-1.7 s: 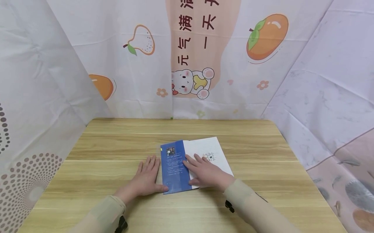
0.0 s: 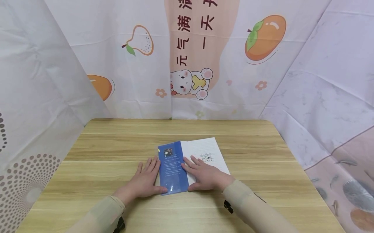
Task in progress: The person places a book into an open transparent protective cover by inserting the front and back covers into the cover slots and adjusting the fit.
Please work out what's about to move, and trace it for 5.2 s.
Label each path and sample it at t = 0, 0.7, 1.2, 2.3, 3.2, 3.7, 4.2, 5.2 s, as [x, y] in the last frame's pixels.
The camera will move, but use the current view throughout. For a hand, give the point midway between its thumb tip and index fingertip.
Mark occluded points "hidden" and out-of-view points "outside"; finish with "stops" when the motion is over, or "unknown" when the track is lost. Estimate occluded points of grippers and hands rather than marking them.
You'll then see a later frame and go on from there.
blue paperback book: hidden hidden hidden [189, 163] [189, 161] [189, 161] [187, 161] [177, 158]
transparent plastic book cover: hidden hidden hidden [168, 170] [170, 163] [169, 164] [167, 162] hidden

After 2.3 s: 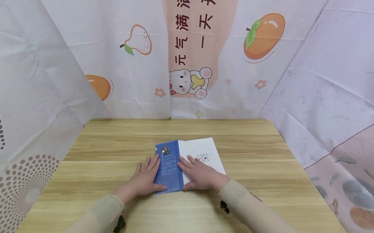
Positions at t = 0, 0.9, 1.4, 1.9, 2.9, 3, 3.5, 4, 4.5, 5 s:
blue paperback book: [188, 163] [189, 161] [188, 161] [186, 161] [177, 158] stops
transparent plastic book cover: [168, 170] [169, 163] [168, 163] [167, 162] hidden hidden hidden [200, 185] [199, 180] [198, 179]
left hand: [166, 174] [171, 173] [167, 172] [169, 169] [196, 184] [197, 185] [197, 182] [198, 179] [195, 176] [194, 172]
right hand: [183, 177] [207, 165] [214, 165] [211, 166] [201, 167] [201, 167] [202, 165] [206, 164] [211, 161] [210, 168]

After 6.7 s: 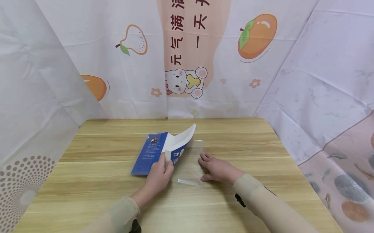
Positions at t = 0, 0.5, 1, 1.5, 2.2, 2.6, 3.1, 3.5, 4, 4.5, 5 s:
blue paperback book: [166, 151] [168, 153] [171, 153] [170, 153] [172, 157] stops
transparent plastic book cover: [189, 167] [189, 172] [191, 176] [191, 176] [200, 174] hidden hidden hidden hidden hidden hidden
left hand: [174, 162] [178, 168] [185, 170] [183, 169] [178, 165] [176, 162] [171, 161] [168, 159] [165, 157] stops
right hand: [204, 170] [203, 170] [204, 171] [204, 171] [203, 167] [204, 160] [195, 172] unknown

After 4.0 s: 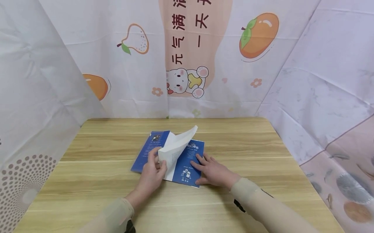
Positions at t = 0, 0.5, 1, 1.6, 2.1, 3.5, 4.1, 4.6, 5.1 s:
left hand: [166, 156] [166, 156] [167, 155] [157, 150] [150, 151] [140, 154] [137, 156] [136, 158] [136, 161]

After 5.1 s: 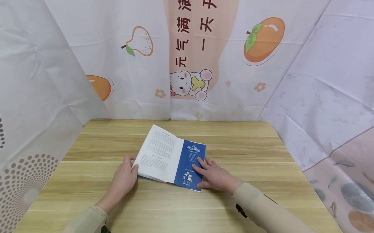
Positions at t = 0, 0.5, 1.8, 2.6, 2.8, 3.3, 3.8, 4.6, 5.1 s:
left hand: [137, 163] [138, 166] [139, 171] [150, 162] [157, 162] [170, 166] [172, 167] [172, 170] [171, 172]

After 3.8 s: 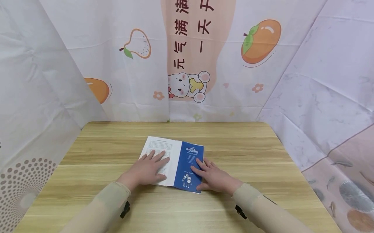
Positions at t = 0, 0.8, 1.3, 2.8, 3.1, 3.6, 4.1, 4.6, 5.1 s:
blue paperback book: [172, 164] [170, 165] [169, 166] [168, 165] [167, 165] [166, 165] [164, 162] [160, 160] [159, 161]
transparent plastic book cover: hidden hidden [201, 168] [201, 168] [200, 168] [199, 167] [194, 167] [190, 167] [189, 167]
left hand: [171, 169] [171, 172] [171, 174] [187, 181] [185, 180] [182, 181] [180, 173] stops

